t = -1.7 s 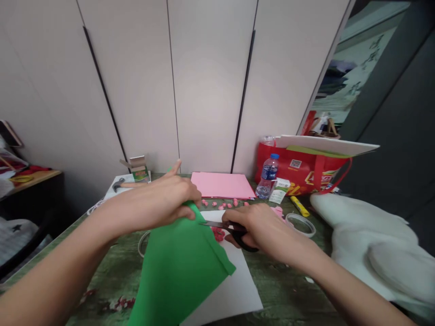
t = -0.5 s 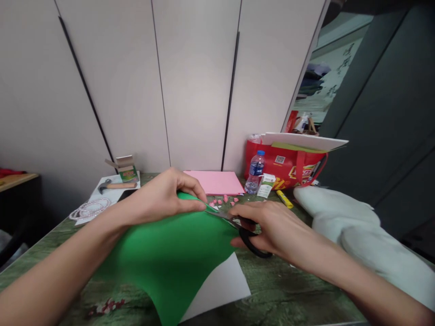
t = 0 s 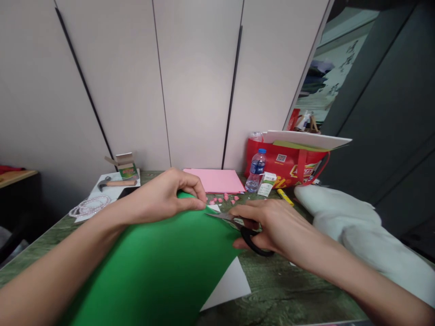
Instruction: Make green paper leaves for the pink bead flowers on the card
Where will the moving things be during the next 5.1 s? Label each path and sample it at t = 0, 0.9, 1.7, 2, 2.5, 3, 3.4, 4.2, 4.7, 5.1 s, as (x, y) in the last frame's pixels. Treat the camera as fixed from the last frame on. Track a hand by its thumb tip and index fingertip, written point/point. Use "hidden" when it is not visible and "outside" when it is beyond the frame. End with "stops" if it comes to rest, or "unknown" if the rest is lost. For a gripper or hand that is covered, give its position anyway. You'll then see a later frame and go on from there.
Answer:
green paper sheet: (163, 267) (174, 269) (182, 254) (184, 247) (185, 237) (187, 239) (185, 239) stops
black-handled scissors: (241, 226) (242, 226) (239, 223) (236, 221) (236, 225) (227, 219) stops
left hand: (204, 205)/(203, 209) (208, 208)/(211, 197) (208, 208)/(213, 189) (208, 207)/(213, 188) (204, 206)/(203, 210) (202, 212)/(200, 216) stops
right hand: (236, 240)/(235, 229) (233, 244)/(236, 231) (230, 238)/(234, 228) (228, 236)/(231, 228) (223, 238)/(228, 235) (222, 240)/(227, 224) (233, 220)/(223, 215) (229, 222)/(223, 214) (231, 220)/(225, 214) (232, 221)/(230, 218)

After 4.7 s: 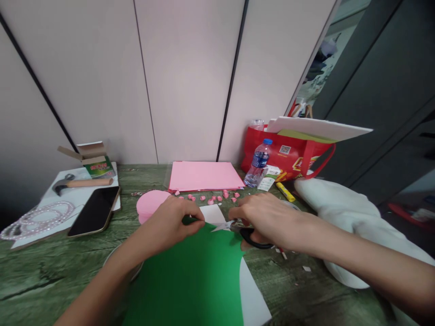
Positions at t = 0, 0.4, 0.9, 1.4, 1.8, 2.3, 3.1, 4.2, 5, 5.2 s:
green paper sheet: (189, 276) (189, 276) (193, 276) (200, 276) (199, 276) (196, 277) stops
black-handled scissors: (239, 228) (240, 228) (244, 228) (246, 229) (247, 230) (250, 234) (249, 240) (244, 243) (240, 242) (240, 242)
left hand: (203, 223)/(204, 230) (204, 223)/(204, 230) (205, 223)/(206, 228) (206, 225)/(206, 227) (206, 226)/(207, 228) (210, 228)/(208, 223) (212, 230)/(214, 214) (213, 229)/(216, 212) (215, 225)/(212, 228) (214, 225)/(212, 230)
right hand: (248, 235)/(239, 226) (249, 235)/(246, 231) (247, 239)/(253, 235) (248, 244)/(254, 240) (246, 249)/(256, 239) (243, 255)/(253, 243) (239, 257)/(244, 248) (230, 262)/(238, 250) (226, 261)/(237, 253) (226, 261)/(237, 254)

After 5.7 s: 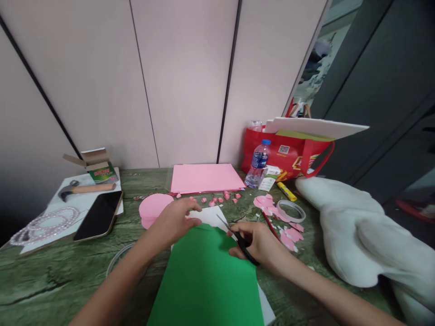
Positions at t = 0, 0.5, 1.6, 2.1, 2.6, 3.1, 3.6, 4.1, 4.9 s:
green paper sheet: (207, 276) (205, 277) (216, 275) (210, 276) (209, 277) (204, 277) (208, 277) (211, 276) (210, 273)
black-handled scissors: (238, 238) (248, 238) (250, 229) (242, 229) (241, 229) (240, 226) (244, 226) stops
left hand: (198, 219)/(201, 214) (188, 230)/(203, 219) (202, 225)/(208, 232) (202, 226)/(208, 233) (202, 227)/(208, 234) (203, 223)/(207, 230) (206, 221)/(209, 227) (206, 218)/(209, 224) (209, 216)/(211, 220)
right hand: (228, 253)/(230, 242) (247, 251)/(237, 239) (266, 234)/(243, 224) (253, 225)/(240, 221) (253, 226)/(241, 223) (254, 224)/(237, 221) (255, 228)/(243, 230) (246, 229)/(243, 230) (242, 237)/(237, 225)

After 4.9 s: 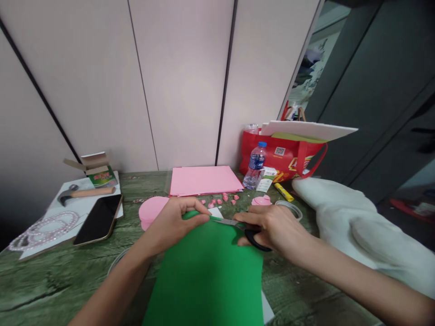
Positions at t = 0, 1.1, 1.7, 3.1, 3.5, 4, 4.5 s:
green paper sheet: (209, 272) (213, 271) (209, 272) (216, 269) (214, 268) (216, 264) (219, 263)
black-handled scissors: (245, 227) (244, 229) (245, 231) (247, 219) (254, 215) (265, 222) (271, 223)
left hand: (208, 217)/(209, 221) (211, 215)/(215, 204) (212, 216)/(213, 206) (210, 221)/(209, 207) (212, 223)/(211, 204) (208, 221)/(203, 227) (207, 220)/(199, 218)
right hand: (241, 237)/(235, 225) (238, 235)/(232, 202) (240, 237)/(233, 203) (238, 222)/(237, 207) (251, 218)/(245, 202) (269, 221)/(255, 206) (274, 222)/(263, 207)

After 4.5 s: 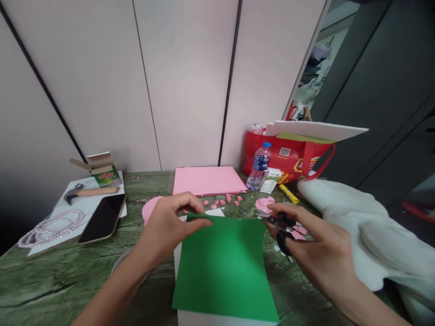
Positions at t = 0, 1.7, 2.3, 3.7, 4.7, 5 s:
green paper sheet: (223, 266) (218, 252) (176, 166) (198, 183) stops
black-handled scissors: (277, 225) (327, 210) (283, 221) (247, 219) stops
right hand: (281, 225)/(269, 209) (289, 208)/(299, 194) (270, 226)/(272, 219) (254, 227)/(248, 215) stops

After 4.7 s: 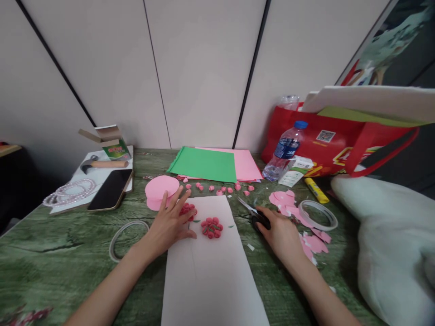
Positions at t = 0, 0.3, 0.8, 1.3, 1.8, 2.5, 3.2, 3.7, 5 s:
small green paper leaf: (231, 225) (231, 225) (231, 225) (230, 229) (214, 259) stops
small green paper leaf: (196, 221) (196, 221) hidden hidden hidden hidden hidden hidden (192, 237)
left hand: (195, 235)/(196, 211) (195, 261)/(200, 207) (195, 256)/(203, 214) (185, 244)/(194, 220) (182, 233)/(188, 229) (176, 228)/(188, 226) (197, 238)/(196, 238) (201, 232)/(201, 235) (187, 232)/(188, 242)
right hand: (260, 221)/(257, 208) (259, 220)/(255, 206) (271, 225)/(260, 217) (236, 227)/(232, 225) (221, 236)/(222, 239) (214, 228)/(214, 231) (213, 227)/(214, 233) (218, 238)/(216, 241) (209, 222)/(208, 227)

